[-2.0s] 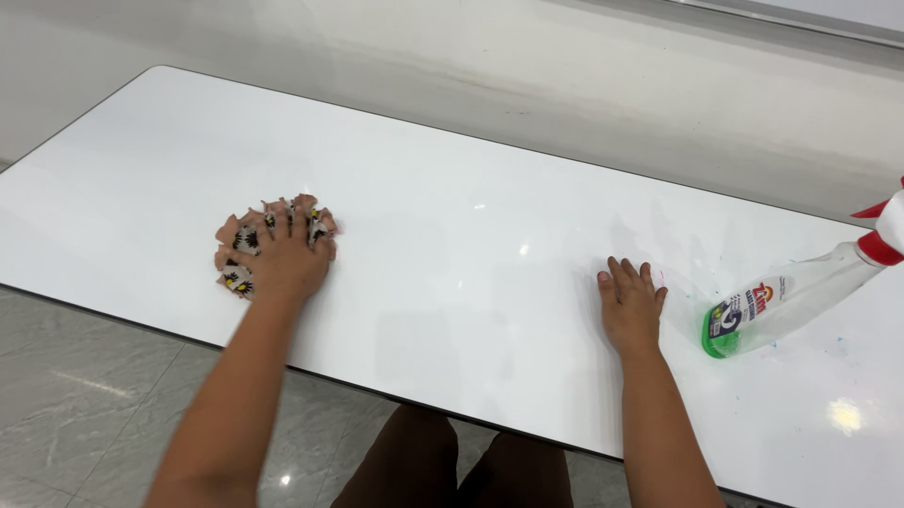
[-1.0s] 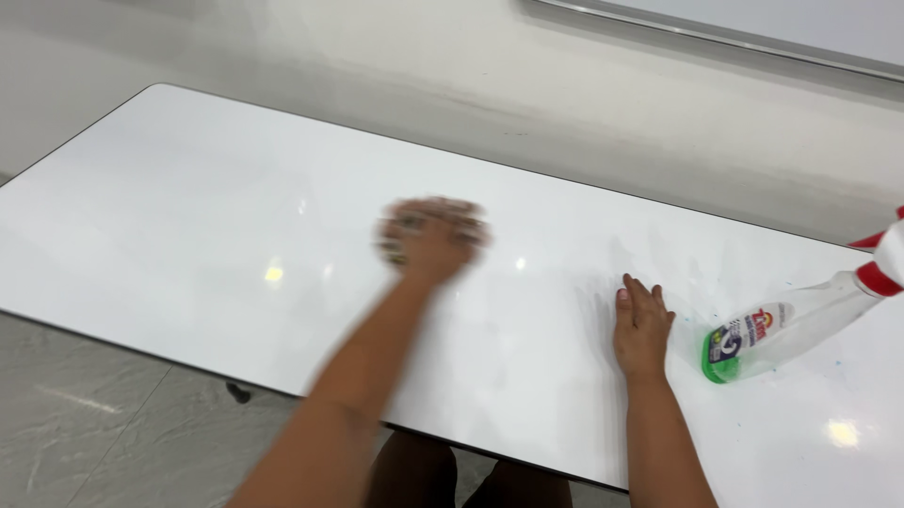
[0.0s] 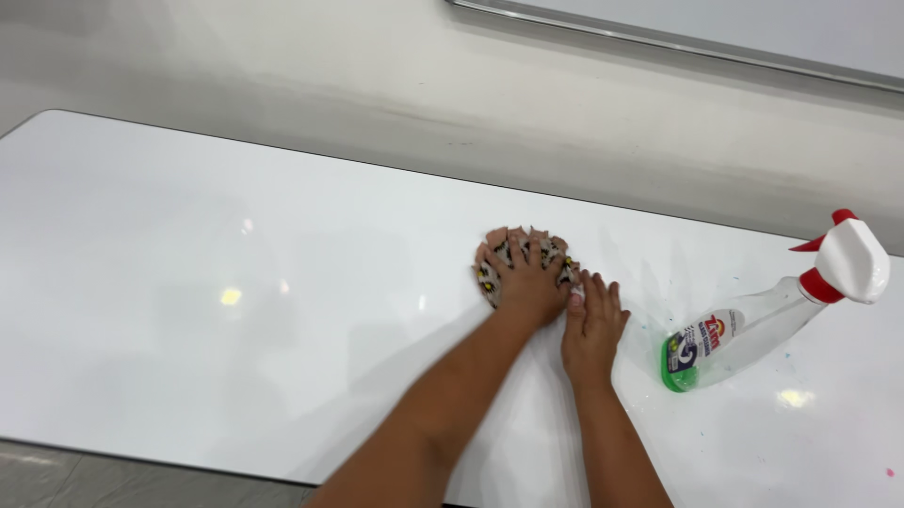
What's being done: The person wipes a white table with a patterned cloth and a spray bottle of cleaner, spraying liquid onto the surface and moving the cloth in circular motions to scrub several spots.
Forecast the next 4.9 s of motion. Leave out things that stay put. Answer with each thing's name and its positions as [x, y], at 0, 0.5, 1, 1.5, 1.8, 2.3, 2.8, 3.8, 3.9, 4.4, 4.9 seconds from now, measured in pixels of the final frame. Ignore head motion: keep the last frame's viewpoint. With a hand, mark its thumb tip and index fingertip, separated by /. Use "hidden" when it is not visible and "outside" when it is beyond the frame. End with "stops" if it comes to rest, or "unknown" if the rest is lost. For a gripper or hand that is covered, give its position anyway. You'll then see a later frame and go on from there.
floral patterned cloth: [525, 268] [385, 193] [410, 346] [429, 409] [329, 265] [505, 324] [500, 455] [442, 272] [443, 288] [482, 417] [601, 311]
left hand: [570, 283]/[562, 247] [430, 204]/[414, 166] [459, 380]/[457, 325] [482, 445]/[485, 377] [386, 277]/[382, 228] [547, 362]/[549, 314] outside/[564, 450] [480, 282]/[473, 243] [483, 309]/[474, 266] [454, 352]/[473, 336] [408, 299]/[401, 282]
right hand: [575, 296]/[584, 273] [567, 294]/[575, 275] [576, 297]/[584, 278] [584, 299]/[586, 280] [584, 295]/[586, 277] [601, 294]/[599, 274] [621, 298]/[613, 278] [610, 291]/[604, 274] [611, 291]/[605, 273] [490, 355]/[493, 321] [557, 300]/[573, 270]

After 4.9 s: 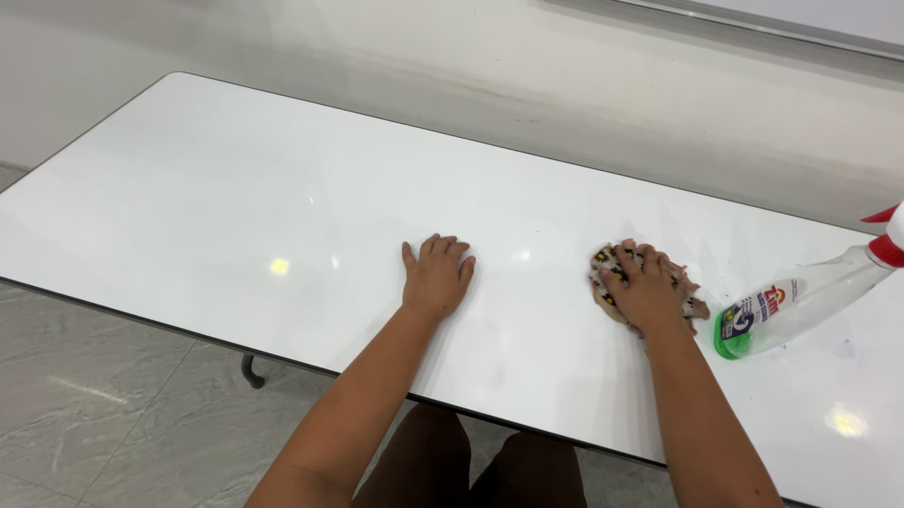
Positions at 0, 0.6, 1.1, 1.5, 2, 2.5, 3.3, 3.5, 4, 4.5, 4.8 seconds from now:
floral patterned cloth: [644, 288] [630, 320] [629, 374] [640, 296] [635, 381] [648, 320] [643, 354] [648, 319] [644, 375] [644, 290] [605, 359]
left hand: [470, 259]/[462, 246] [469, 268]/[462, 252] [474, 270]/[467, 253] [531, 275]/[508, 243] stops
right hand: [603, 275]/[619, 250] [596, 312]/[597, 284] [580, 369]/[589, 328] [601, 281]/[612, 253] [593, 367]/[603, 330] [613, 301]/[635, 277] [597, 337]/[626, 307] [606, 302]/[632, 278] [599, 359]/[620, 323] [606, 273]/[628, 253] [563, 357]/[565, 316]

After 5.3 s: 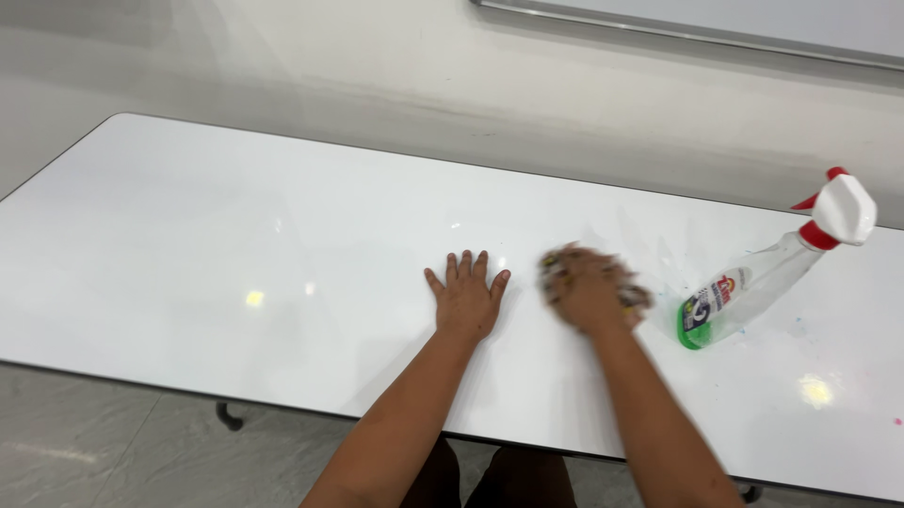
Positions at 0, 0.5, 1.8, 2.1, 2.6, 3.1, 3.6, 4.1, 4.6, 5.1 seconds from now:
floral patterned cloth: [590, 286] [597, 290] [604, 261] [561, 376] [580, 257] [498, 361] [581, 359] [479, 378] [579, 337] [602, 350]
left hand: [506, 275]/[481, 254] [503, 267]/[480, 248] [474, 244]/[446, 225] [475, 248]/[448, 225] [478, 250]/[451, 226] [480, 249]/[440, 221] [431, 252]/[404, 214] [425, 253]/[401, 220] [484, 263]/[456, 228] [503, 278]/[476, 247]
right hand: [557, 278]/[567, 251] [560, 290]/[564, 262] [571, 252]/[587, 225] [525, 395]/[517, 347] [540, 249]/[550, 221] [454, 385]/[447, 334] [535, 400]/[530, 330] [435, 418]/[424, 357] [539, 352]/[535, 309] [558, 382]/[561, 316]

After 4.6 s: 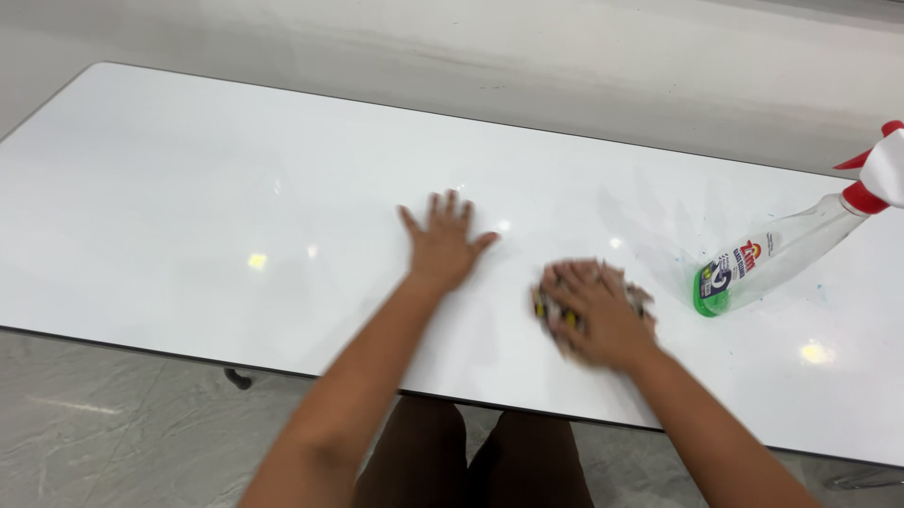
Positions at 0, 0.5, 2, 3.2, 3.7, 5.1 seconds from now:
floral patterned cloth: [590, 309] [614, 321] [581, 264] [573, 339] [538, 239] [620, 265]
left hand: [492, 234]/[464, 198] [513, 249]/[485, 218] [509, 249]/[482, 219] [499, 240]/[483, 235] [505, 228]/[490, 200] [508, 229]/[489, 203]
right hand: [549, 323]/[545, 280] [568, 354]/[571, 288] [535, 265]/[545, 230] [525, 375]/[527, 307] [501, 247]/[501, 221] [580, 254]/[603, 223]

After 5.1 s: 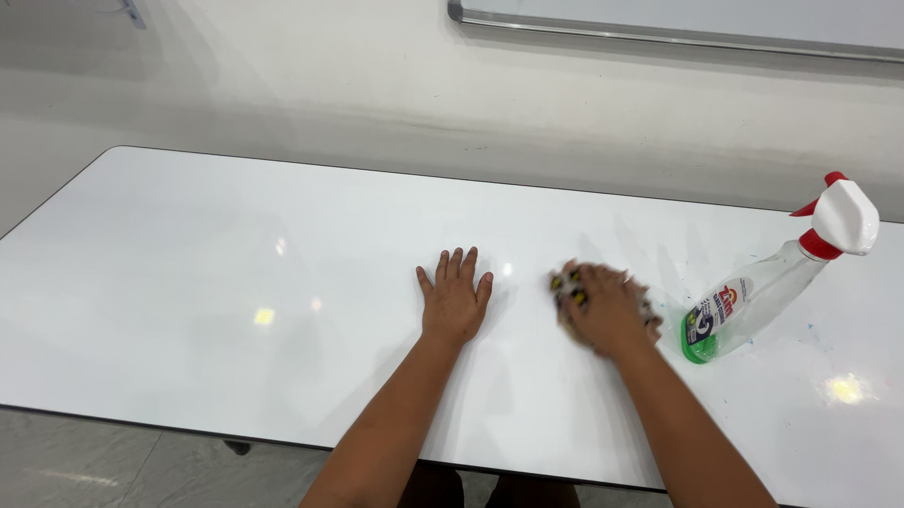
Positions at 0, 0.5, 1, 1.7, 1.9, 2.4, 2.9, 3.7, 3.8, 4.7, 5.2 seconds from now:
floral patterned cloth: [605, 306] [597, 361] [583, 268] [543, 402] [548, 359] [545, 288] [570, 316] [553, 226] [541, 231] [584, 284] [552, 292]
left hand: [488, 278]/[470, 252] [486, 276]/[467, 252] [486, 278]/[468, 255] [482, 282]/[470, 257] [481, 279]/[470, 256] [484, 275]/[467, 256] [482, 274]/[466, 255] [484, 274]/[461, 253] [488, 273]/[463, 253] [478, 263]/[455, 244] [461, 270]/[452, 259]
right hand: [564, 297]/[584, 264] [560, 370]/[574, 330] [543, 265]/[559, 234] [509, 437]/[495, 363] [513, 395]/[503, 330] [503, 292]/[526, 252] [550, 344]/[563, 308] [524, 231]/[542, 210] [505, 239]/[527, 213] [547, 276]/[559, 253] [518, 285]/[525, 273]

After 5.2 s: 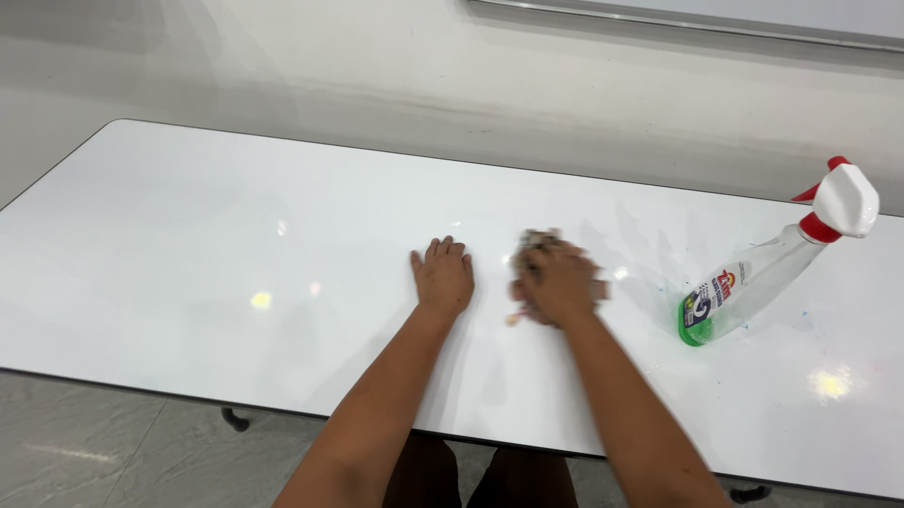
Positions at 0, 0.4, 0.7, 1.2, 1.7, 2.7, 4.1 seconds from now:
floral patterned cloth: [555, 278] [569, 284] [517, 289] [586, 295] [593, 279] [567, 234] [591, 255]
right hand: [523, 270]/[530, 259] [530, 273]/[541, 261] [480, 284]/[483, 264] [548, 287]/[559, 273] [555, 274]/[564, 255] [530, 228]/[538, 221] [549, 250]/[559, 227]

